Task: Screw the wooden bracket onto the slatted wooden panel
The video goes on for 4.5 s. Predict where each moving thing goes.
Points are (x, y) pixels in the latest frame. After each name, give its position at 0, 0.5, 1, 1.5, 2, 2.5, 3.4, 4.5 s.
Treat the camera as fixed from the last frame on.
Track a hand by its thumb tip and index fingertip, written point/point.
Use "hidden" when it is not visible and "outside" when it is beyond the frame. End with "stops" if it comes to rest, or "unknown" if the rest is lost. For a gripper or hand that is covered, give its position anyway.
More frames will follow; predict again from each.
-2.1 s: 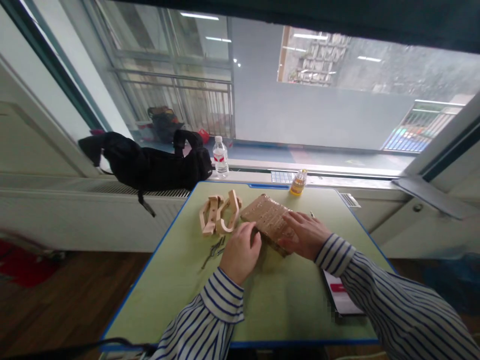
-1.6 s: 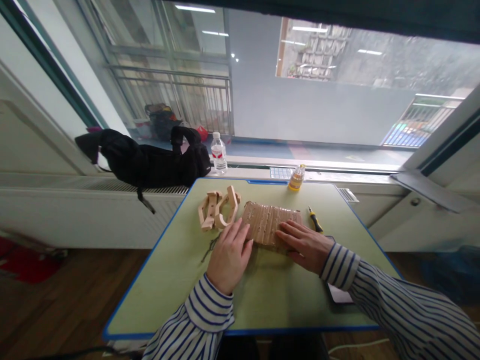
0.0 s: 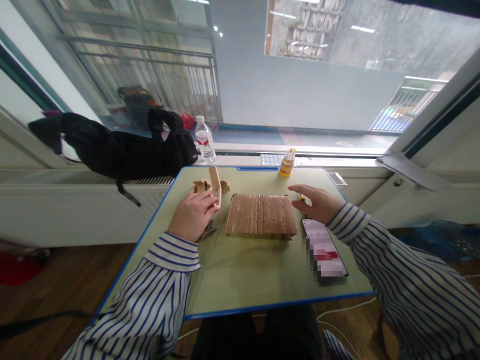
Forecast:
wooden hook bracket: (217, 194) (228, 191) (237, 205) (249, 207) (260, 191) (251, 201) (241, 206) (241, 209)
left hand: (219, 206)/(222, 205) (221, 208)/(225, 197) (221, 220)/(232, 204) (222, 216)/(226, 193) (241, 230)/(238, 216) (241, 235)/(237, 217) (240, 234)/(235, 216) (234, 232)/(233, 216)
right hand: (294, 202)/(288, 190) (288, 197)/(283, 186) (268, 195)/(267, 170) (272, 186)/(270, 183) (282, 191)/(284, 185) (265, 214)/(272, 208) (249, 235)/(244, 224) (260, 206)/(259, 194)

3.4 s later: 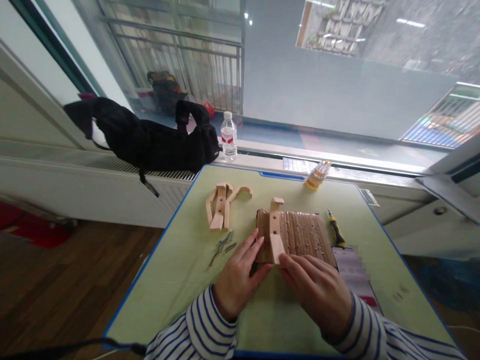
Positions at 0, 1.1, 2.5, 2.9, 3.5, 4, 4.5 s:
left hand: (270, 265)/(264, 239) (264, 261)/(262, 240) (263, 253)/(265, 228) (264, 256)/(265, 229) (260, 257)/(264, 229) (259, 261)/(262, 230) (263, 257)/(261, 228)
right hand: (286, 276)/(280, 259) (293, 230)/(290, 213) (276, 205)/(270, 200) (277, 204)/(270, 201) (278, 207)/(271, 202) (278, 205)/(269, 202) (282, 204)/(275, 200)

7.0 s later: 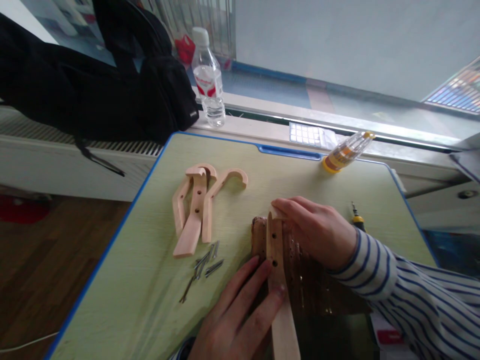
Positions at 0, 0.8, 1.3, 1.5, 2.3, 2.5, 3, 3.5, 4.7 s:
left hand: (267, 330)/(281, 292) (264, 321)/(283, 290) (259, 317)/(281, 287) (264, 324)/(280, 285) (264, 320)/(279, 284) (264, 320)/(280, 283) (266, 320)/(277, 282) (267, 320)/(279, 282) (271, 321)/(281, 284)
right hand: (287, 222)/(273, 211) (294, 223)/(281, 198) (325, 230)/(314, 208) (326, 244)/(313, 219) (337, 258)/(325, 219) (346, 264)/(334, 218) (348, 269)/(338, 220) (347, 268)/(339, 220) (358, 298)/(347, 233)

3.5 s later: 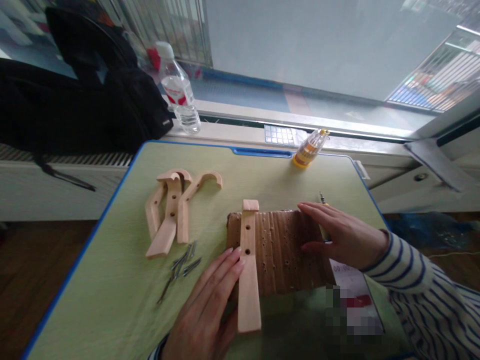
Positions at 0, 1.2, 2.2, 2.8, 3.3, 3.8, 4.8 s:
right hand: (306, 246)/(300, 207) (317, 270)/(306, 217) (308, 278)/(296, 226) (249, 213)/(237, 199) (250, 210)/(237, 201) stops

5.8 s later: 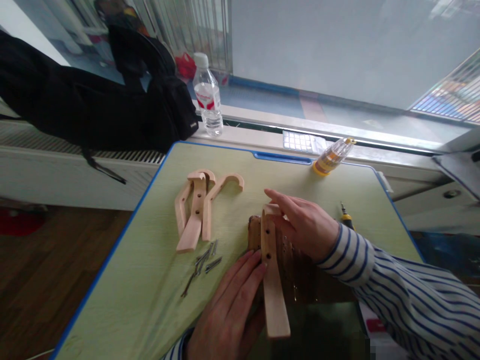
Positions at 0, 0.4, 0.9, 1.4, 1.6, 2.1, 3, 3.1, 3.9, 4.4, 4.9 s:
left hand: (256, 301)/(267, 266) (257, 305)/(264, 272) (240, 343)/(232, 302) outside/(150, 335) outside/(151, 348) (160, 352)/(165, 332) (193, 304)/(197, 300) (191, 306)/(196, 300) outside unknown
right hand: (276, 216)/(265, 193) (294, 230)/(285, 193) (324, 268)/(311, 225) outside/(278, 338) outside outside outside/(224, 352) outside/(225, 355) outside unknown

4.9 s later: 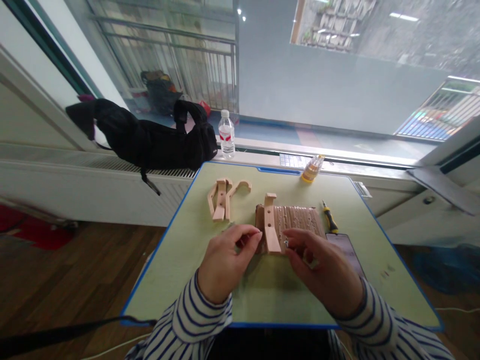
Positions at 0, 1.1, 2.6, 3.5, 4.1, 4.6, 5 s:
metal screw: (286, 242) (276, 203) (267, 202) stops
left hand: (257, 237)/(258, 235) (262, 215)/(260, 204) (266, 224)/(270, 207) stops
right hand: (292, 253)/(284, 236) (281, 205)/(278, 204) (273, 203)/(271, 204) (270, 203)/(267, 205) stops

